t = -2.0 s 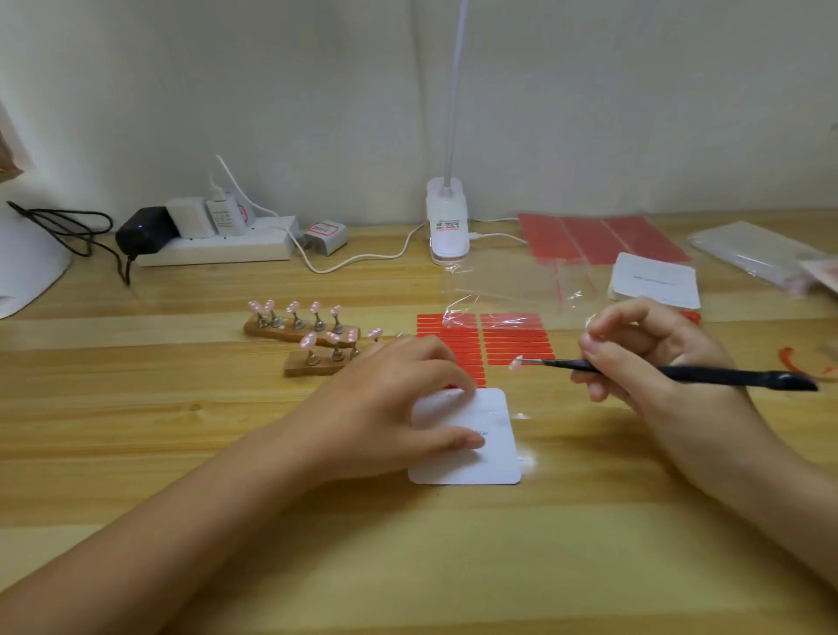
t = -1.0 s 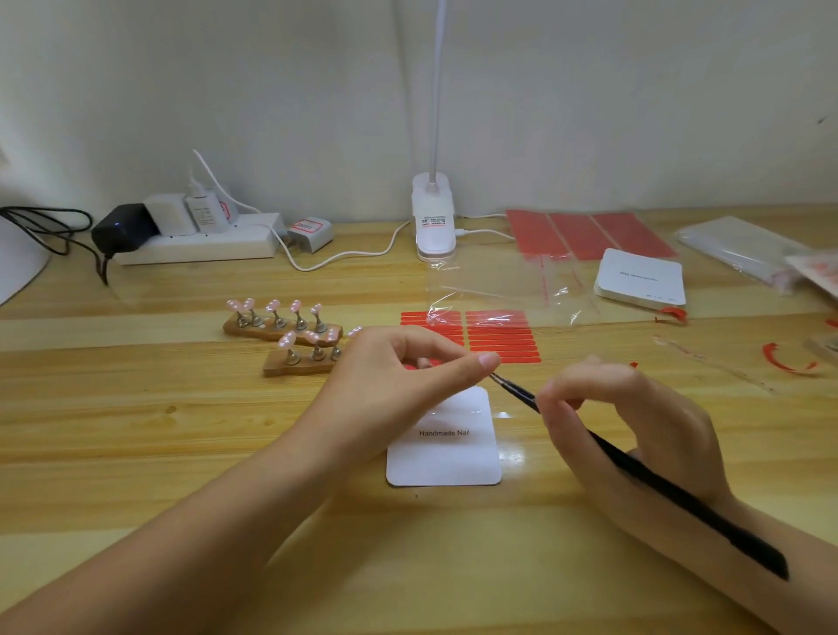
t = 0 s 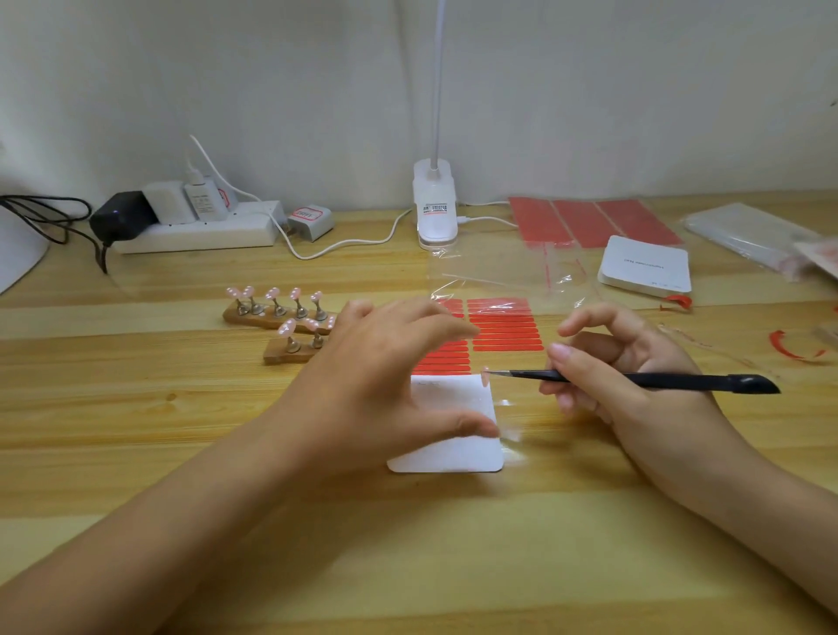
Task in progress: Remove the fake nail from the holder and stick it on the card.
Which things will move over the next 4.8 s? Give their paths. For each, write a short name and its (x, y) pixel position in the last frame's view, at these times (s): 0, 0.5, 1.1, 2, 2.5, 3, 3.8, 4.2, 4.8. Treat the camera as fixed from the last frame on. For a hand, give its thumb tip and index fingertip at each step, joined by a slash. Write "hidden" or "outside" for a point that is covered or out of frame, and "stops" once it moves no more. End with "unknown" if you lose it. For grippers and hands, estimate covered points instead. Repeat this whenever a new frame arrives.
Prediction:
black tweezers: (638, 380) (621, 383) (611, 385) (655, 377) (579, 416) (566, 417) (572, 419) (566, 419) (556, 421)
white Handmade Nail card: (445, 423) (449, 421) (449, 423) (448, 424) (464, 430) stops
pink fake nail: (486, 378) (479, 390) (475, 398) (487, 404) (503, 407) stops
left hand: (501, 424)/(485, 347) (479, 451)/(481, 383) (480, 452)/(482, 382) (478, 441)/(496, 376) (495, 451)/(506, 361) stops
right hand: (554, 355)/(563, 342) (525, 358)/(536, 351) (517, 362)/(524, 357) (598, 307)/(542, 336) (498, 412)/(518, 390) (495, 408)/(509, 388) (498, 411)/(514, 391) (505, 404)/(520, 386) (495, 412)/(512, 391)

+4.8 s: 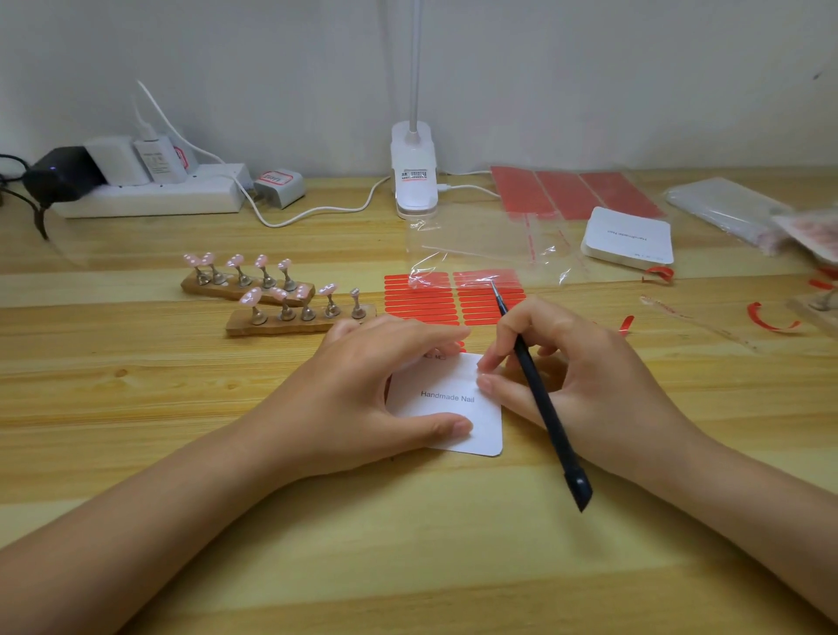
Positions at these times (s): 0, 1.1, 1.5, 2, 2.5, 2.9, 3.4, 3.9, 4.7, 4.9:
black tweezers: (538, 393) (635, 360) (634, 376) (638, 393) (635, 390) (649, 380) (645, 368) (654, 364) (590, 265) (572, 257)
wooden nail holder: (300, 322) (300, 322) (300, 322) (300, 322) (300, 322) (300, 322) (304, 320) (341, 292) (516, 350) (491, 340)
pink fake nail: (329, 289) (329, 289) (329, 289) (329, 289) (329, 289) (329, 289) (330, 289) (370, 250) (565, 353) (531, 344)
left hand: (478, 428)/(487, 328) (481, 430)/(490, 330) (480, 429)/(490, 330) (478, 430)/(482, 346) (482, 428)/(463, 375) (379, 340)/(367, 283) (266, 340)/(240, 303) (294, 307)/(295, 278) (453, 302)/(475, 263) (444, 274)/(466, 242)
right hand: (475, 385)/(493, 362) (538, 344)/(570, 371) (539, 351)/(566, 383) (527, 362)/(563, 394) (537, 364)/(564, 392) (532, 341)/(565, 379) (576, 304)/(543, 339) (582, 296)/(533, 347) (490, 290)/(509, 286) (477, 283)/(494, 262)

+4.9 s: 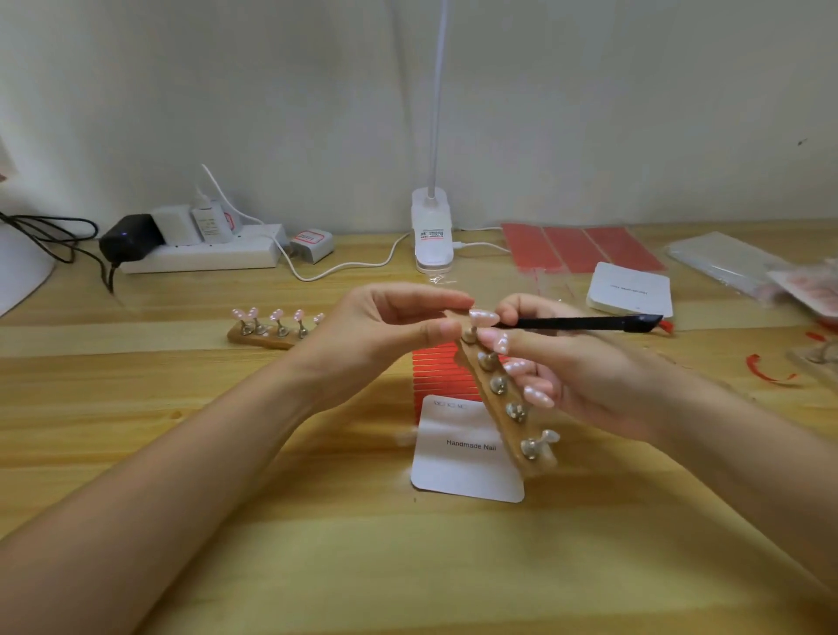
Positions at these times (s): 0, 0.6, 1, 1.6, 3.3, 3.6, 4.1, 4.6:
black tweezers: (570, 323) (601, 314) (600, 369) (600, 371) (549, 398) (552, 387) (555, 376) (553, 369)
wooden nail holder: (503, 393) (493, 322) (470, 354) (467, 370) stops
pink fake nail: (538, 397) (476, 314) (443, 337) (442, 349) (441, 349) (441, 349) (441, 347) (440, 338)
left hand: (461, 335)/(480, 307) (487, 378)/(480, 317) (436, 363)/(443, 335) (446, 373)/(452, 335) (455, 367)/(443, 364) stops
right hand: (489, 345)/(504, 325) (530, 288)/(564, 298) (517, 368)/(558, 345) (531, 330)/(543, 337) (461, 377)/(480, 383) (471, 360)/(490, 367) (478, 351)/(497, 365) (478, 340)/(500, 357)

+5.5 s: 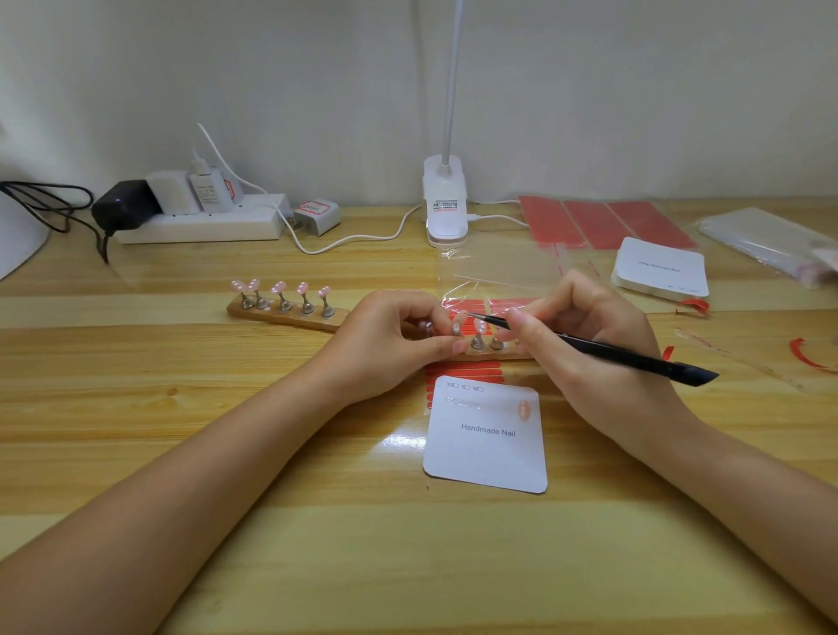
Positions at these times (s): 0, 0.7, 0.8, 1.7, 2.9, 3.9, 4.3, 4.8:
black tweezers: (592, 348) (578, 364) (586, 359) (613, 339) (641, 450) (667, 481) (667, 445) (659, 460)
pink fake nail: (460, 317) (465, 312) (483, 288) (487, 288) (500, 388) (502, 415) (511, 369) (491, 394)
left hand: (468, 346)/(455, 348) (469, 344)/(454, 345) (467, 345)/(452, 345) (469, 406)/(491, 370) (499, 457)/(494, 392) (498, 457)/(495, 391) (493, 453)/(495, 389) (491, 452)/(499, 390)
right hand: (501, 310)/(530, 330) (496, 319)/(517, 335) (514, 297)/(535, 316) (532, 291)/(557, 312) (546, 399)/(558, 412) (556, 407)/(582, 432) (568, 383)/(576, 392) (556, 387)/(562, 399)

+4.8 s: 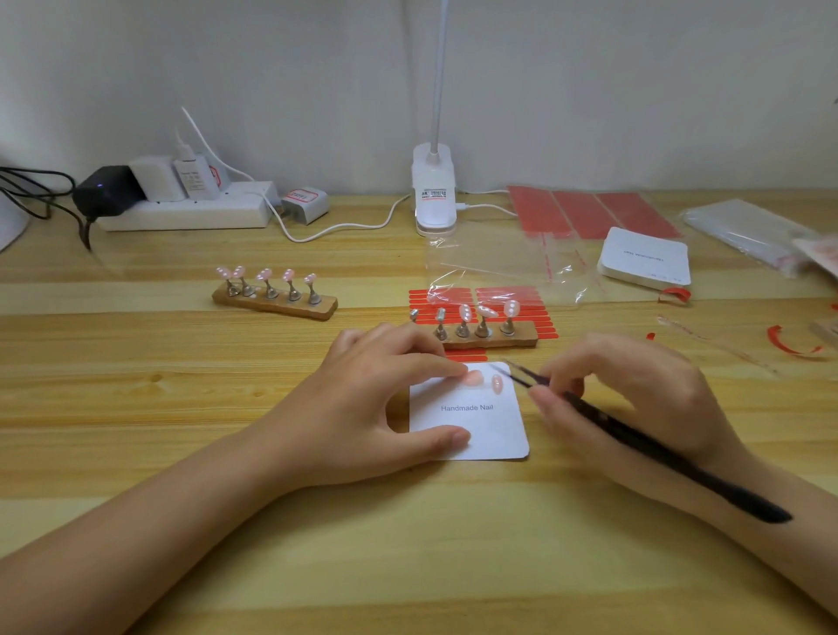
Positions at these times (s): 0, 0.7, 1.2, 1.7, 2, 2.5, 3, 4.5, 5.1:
black tweezers: (635, 440) (546, 398) (581, 401) (601, 392) (593, 402) (593, 419) (584, 443) (547, 432) (545, 434)
white Handmade Nail card: (467, 410) (464, 409) (465, 426) (464, 432) (456, 426) (461, 429) (459, 427) (441, 429) (440, 424)
pink fake nail: (474, 378) (477, 378) (485, 396) (499, 364) (488, 374) (490, 393) (460, 375) (464, 400) (473, 406)
left hand: (472, 434)/(483, 375) (472, 433)/(487, 375) (449, 428)/(492, 357) (443, 427)/(494, 367) (427, 402)/(485, 369) (495, 412)/(525, 394) (464, 398)/(469, 370) (481, 420)/(471, 390) (462, 472)/(444, 337)
right hand: (537, 370)/(544, 383) (470, 381)/(479, 365) (484, 397)/(497, 372) (489, 367)/(521, 353) (492, 376)/(517, 353) (486, 383)/(528, 353) (481, 434)/(529, 388) (475, 461)/(483, 390) (463, 440)/(491, 386)

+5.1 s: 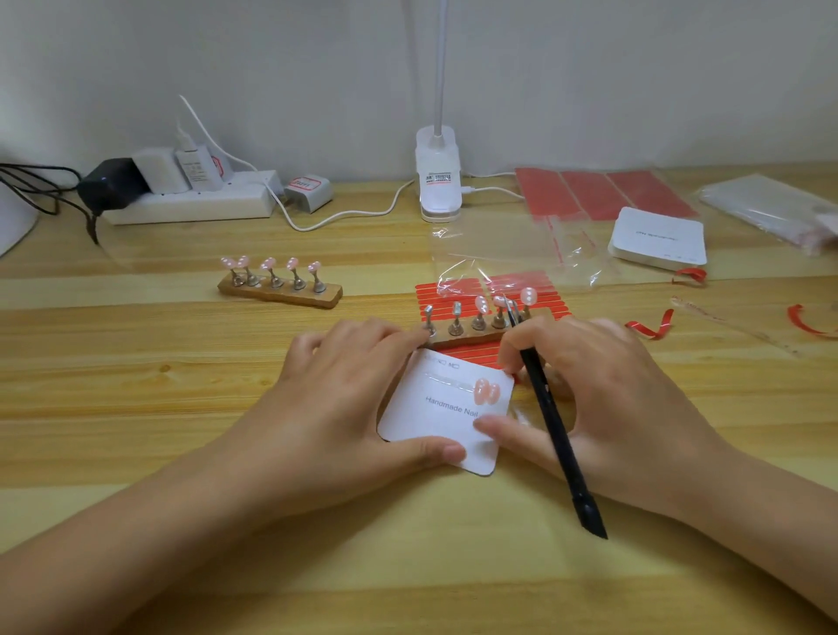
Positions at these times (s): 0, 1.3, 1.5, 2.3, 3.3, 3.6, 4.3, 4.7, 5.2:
black tweezers: (554, 419) (671, 318) (648, 330) (638, 328) (626, 337) (627, 338) (643, 344) (658, 355) (634, 354)
white Handmade Nail card: (446, 410) (445, 340) (446, 342) (450, 348) (450, 347) (452, 347) (448, 348) (445, 343) (452, 344)
pink fake nail: (494, 394) (484, 375) (486, 378) (488, 383) (488, 383) (490, 384) (488, 385) (484, 379) (493, 383)
pink fake nail: (481, 391) (479, 361) (482, 364) (484, 342) (485, 361) (481, 365) (480, 367) (477, 361) (485, 364)
left hand: (469, 458)/(450, 323) (458, 366)/(478, 347) (458, 366)/(481, 334) (464, 372)/(489, 337) (463, 375)/(479, 356) (464, 373)/(489, 352) (459, 375)/(483, 354) (456, 373)/(480, 345) (466, 372)/(486, 337)
right hand: (470, 426)/(498, 372) (622, 245)/(551, 311) (601, 281)/(570, 338) (581, 286)/(552, 302) (568, 296)/(550, 311) (567, 297)/(548, 315) (557, 293)/(550, 316) (563, 293)/(556, 326) (518, 325)/(557, 312)

